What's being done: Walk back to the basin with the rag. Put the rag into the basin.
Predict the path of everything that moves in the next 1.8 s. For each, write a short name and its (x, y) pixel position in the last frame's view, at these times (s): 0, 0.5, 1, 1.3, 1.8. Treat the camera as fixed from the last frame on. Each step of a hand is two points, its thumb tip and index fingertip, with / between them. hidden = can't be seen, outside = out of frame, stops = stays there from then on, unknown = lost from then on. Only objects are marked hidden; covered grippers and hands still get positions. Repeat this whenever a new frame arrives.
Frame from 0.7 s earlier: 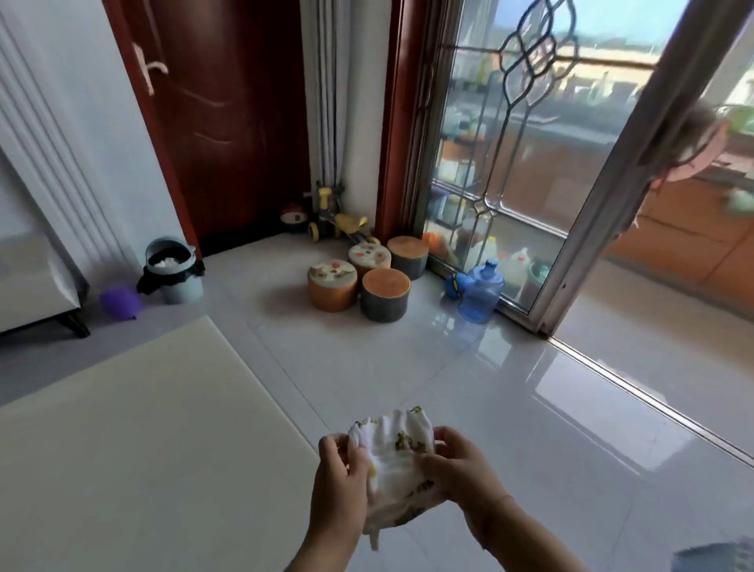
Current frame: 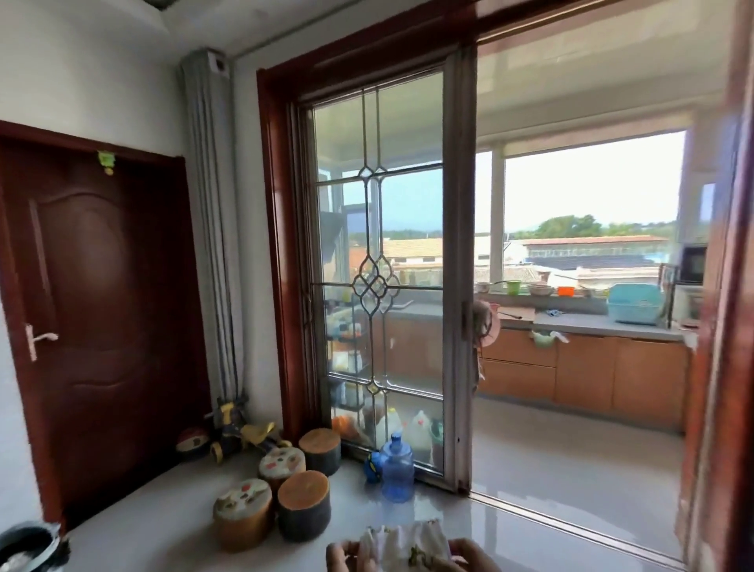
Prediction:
white patterned rag: (404, 550) outside outside outside outside
left hand: (322, 570)/(291, 565) outside outside outside outside

